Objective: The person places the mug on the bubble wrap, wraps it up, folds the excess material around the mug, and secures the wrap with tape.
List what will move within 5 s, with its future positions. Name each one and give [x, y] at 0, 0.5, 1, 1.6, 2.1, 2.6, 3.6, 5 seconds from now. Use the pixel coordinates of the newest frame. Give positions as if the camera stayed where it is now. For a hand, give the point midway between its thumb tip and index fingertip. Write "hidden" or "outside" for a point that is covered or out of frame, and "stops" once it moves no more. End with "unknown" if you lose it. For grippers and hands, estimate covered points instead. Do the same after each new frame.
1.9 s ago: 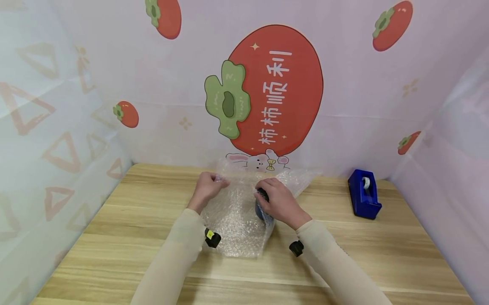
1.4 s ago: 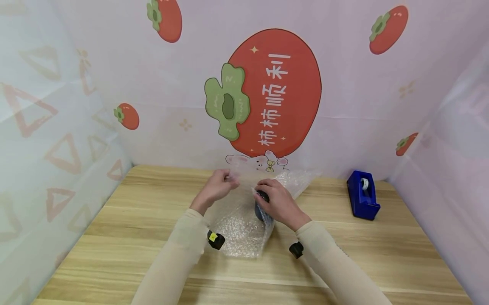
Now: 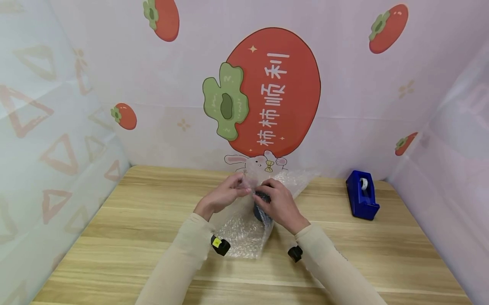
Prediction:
dark blue mug: [262, 208] [266, 207] [267, 205] [267, 205] [268, 203] [271, 203] [272, 201] [273, 197]
clear bubble wrap sheet: [248, 214] [251, 217] [253, 218] [256, 218] [262, 216] [266, 215] [268, 212] [269, 208]
left hand: [244, 191] [247, 192] [247, 194] [255, 200] [261, 206] [269, 208] [268, 196] [271, 195]
right hand: [251, 196] [255, 198] [265, 195] [278, 192] [275, 195] [279, 199] [281, 203] [287, 205]

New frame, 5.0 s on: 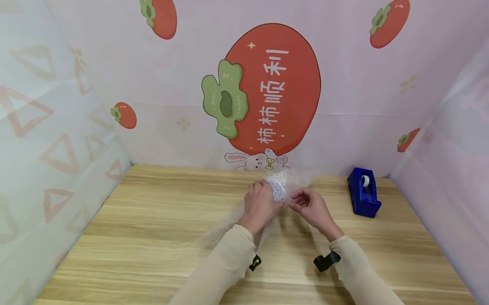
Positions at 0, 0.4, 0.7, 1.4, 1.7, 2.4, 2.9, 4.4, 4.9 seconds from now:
right hand: [287, 203] [292, 198] [292, 194] [292, 190] [293, 189] [293, 189] [289, 190] [285, 202] [285, 201]

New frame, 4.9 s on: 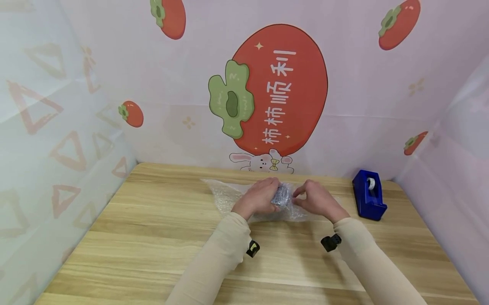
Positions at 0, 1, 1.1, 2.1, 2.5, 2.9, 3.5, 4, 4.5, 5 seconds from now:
right hand: [290, 202] [287, 185] [287, 186] [285, 186] [285, 190] [284, 185] [292, 172] [291, 199] [290, 191] [293, 187]

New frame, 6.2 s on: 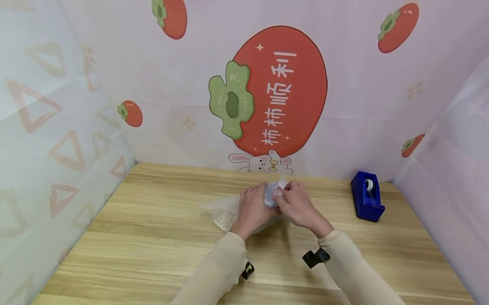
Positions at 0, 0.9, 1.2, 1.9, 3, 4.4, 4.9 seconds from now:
dark blue mug: [272, 198] [274, 200] [272, 200] [272, 199] [275, 201] [277, 207] [276, 209]
clear bubble wrap sheet: [262, 206] [265, 206] [263, 207] [262, 206] [268, 199] [274, 202] [277, 206]
left hand: [272, 196] [272, 198] [270, 197] [268, 196] [261, 204] [272, 215] [273, 214]
right hand: [272, 197] [272, 199] [273, 199] [278, 190] [276, 191] [281, 208] [284, 216]

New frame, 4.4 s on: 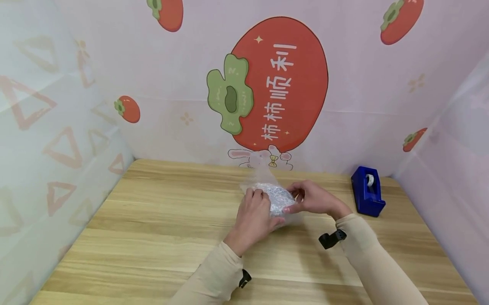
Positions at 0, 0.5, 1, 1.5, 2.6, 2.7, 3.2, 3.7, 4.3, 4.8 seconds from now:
clear bubble wrap sheet: [274, 198] [277, 202] [277, 203] [280, 206] [282, 211] [282, 211] [287, 213] stops
right hand: [281, 205] [283, 213] [283, 207] [285, 214] [285, 207] [284, 208] [289, 199] [289, 204] [290, 206] [288, 210]

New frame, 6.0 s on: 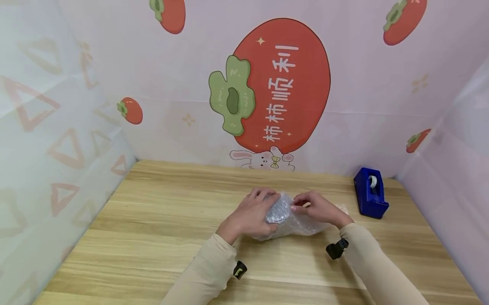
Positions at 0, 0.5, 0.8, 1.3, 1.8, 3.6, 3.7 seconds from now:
right hand: [288, 209] [292, 212] [293, 213] [286, 204] [286, 196] [300, 196] [298, 203]

